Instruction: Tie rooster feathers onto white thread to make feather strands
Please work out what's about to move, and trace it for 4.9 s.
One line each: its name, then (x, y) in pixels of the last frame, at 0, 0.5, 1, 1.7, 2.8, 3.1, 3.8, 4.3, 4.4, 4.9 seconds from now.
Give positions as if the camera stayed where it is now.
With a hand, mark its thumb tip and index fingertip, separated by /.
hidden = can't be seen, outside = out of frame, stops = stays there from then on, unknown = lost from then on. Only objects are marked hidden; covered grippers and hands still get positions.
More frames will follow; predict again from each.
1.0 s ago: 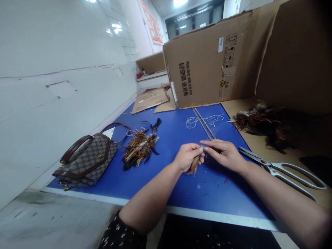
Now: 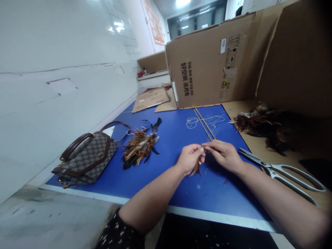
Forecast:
small bunch of brown rooster feathers: (198, 163) (201, 162) (197, 157) (201, 151) (197, 155) (201, 150) (194, 155) (197, 156) stops
left hand: (206, 147)/(205, 152) (208, 148)/(208, 151) (203, 144)/(204, 146) (205, 147)/(205, 151) (203, 144)/(203, 149) (205, 148)/(203, 153) (200, 142)/(200, 145) (203, 143)/(202, 147) (204, 144)/(203, 148) (204, 145)/(206, 151)
right hand: (208, 148)/(202, 145) (209, 147)/(205, 133) (208, 150)/(209, 152) (209, 150)/(210, 153) (207, 151)/(208, 155) (206, 155)/(206, 158) (208, 152)/(205, 148) (205, 154)/(205, 149) (203, 154)/(203, 152) (206, 153)/(206, 154)

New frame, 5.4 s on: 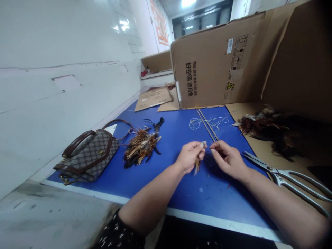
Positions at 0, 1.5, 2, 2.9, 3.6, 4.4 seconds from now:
left hand: (206, 143)/(206, 147) (207, 146)/(207, 146) (208, 147)/(207, 147) (208, 147)/(208, 149) (211, 151)/(209, 154) (210, 149)/(210, 152)
right hand: (212, 152)/(211, 150) (211, 154)/(210, 154) (210, 154)/(210, 155) (215, 152)/(211, 147) (212, 153)/(207, 147) (215, 145)/(212, 143)

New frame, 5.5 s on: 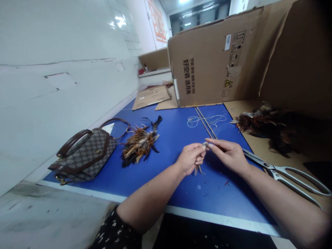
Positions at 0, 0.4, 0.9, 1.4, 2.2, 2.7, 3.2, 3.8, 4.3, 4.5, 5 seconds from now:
small bunch of brown rooster feathers: (200, 159) (199, 160) (199, 160) (198, 155) (203, 148) (200, 155) (202, 150) (202, 150) (205, 153) (209, 156) (203, 148)
right hand: (210, 147)/(206, 140) (210, 148)/(205, 142) (210, 147)/(205, 141) (210, 149)/(210, 151) (206, 150)/(209, 156) (205, 151)/(207, 158) (203, 153)/(206, 159) (204, 153)/(207, 159) (208, 153)/(212, 158) (209, 152)/(213, 157) (205, 149)/(209, 155)

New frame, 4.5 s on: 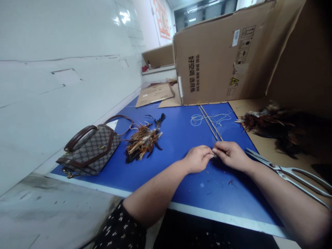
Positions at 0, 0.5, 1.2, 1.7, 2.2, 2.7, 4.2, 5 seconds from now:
small bunch of brown rooster feathers: (213, 155) (208, 146) (207, 148) (205, 149) (205, 148) (207, 147) (201, 155) (205, 156)
left hand: (213, 156)/(213, 159) (210, 144)/(209, 148) (210, 143)/(209, 146) (207, 143)/(207, 147) (206, 143)/(205, 148) (210, 142)/(208, 146) (209, 143)/(208, 144) (211, 142)/(210, 141)
right hand: (213, 151)/(217, 156) (210, 148)/(214, 154) (209, 150)/(209, 155) (208, 151)/(206, 155) (207, 151)/(207, 156) (209, 151)/(211, 157) (209, 154)/(208, 153) (216, 146)/(215, 150)

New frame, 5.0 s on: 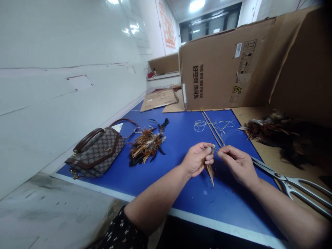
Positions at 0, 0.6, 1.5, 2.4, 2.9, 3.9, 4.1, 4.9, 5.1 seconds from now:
small bunch of brown rooster feathers: (209, 163) (208, 164) (209, 159) (211, 159) (211, 170) (212, 177) (213, 180) (217, 173) (218, 173)
left hand: (215, 149)/(213, 148) (219, 153)/(216, 154) (212, 149)/(209, 152) (210, 152)/(211, 153) (217, 156)/(218, 157) (219, 163)/(213, 160) (220, 167)/(215, 164) (218, 157)/(214, 155) (217, 157)/(214, 155)
right hand: (219, 153)/(218, 157) (220, 154)/(218, 158) (214, 153)/(212, 151) (214, 152)/(212, 151) (216, 154)/(214, 156) (220, 156)/(224, 161) (218, 158)/(220, 163) (221, 156)/(221, 157) (219, 158)/(219, 158)

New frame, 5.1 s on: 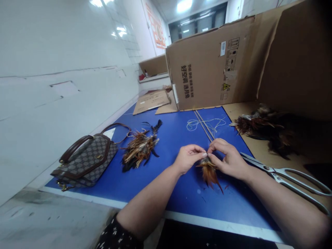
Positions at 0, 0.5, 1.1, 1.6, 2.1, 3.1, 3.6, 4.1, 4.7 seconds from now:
small bunch of brown rooster feathers: (209, 171) (205, 169) (198, 165) (198, 166) (199, 170) (202, 174) (200, 170) stops
left hand: (207, 155)/(204, 153) (205, 154)/(201, 152) (206, 154)/(201, 153) (206, 153)/(202, 153) (211, 157)/(205, 156) (217, 166)/(214, 166) (208, 154)/(204, 152) (205, 152)/(202, 153) (205, 151)/(202, 152)
right hand: (209, 155)/(209, 156) (208, 153)/(207, 153) (207, 153)/(207, 152) (209, 152)/(204, 145) (209, 147)/(210, 144) (211, 154)/(210, 156) (206, 151)/(210, 153) (205, 151)/(205, 151) (206, 153)/(209, 154)

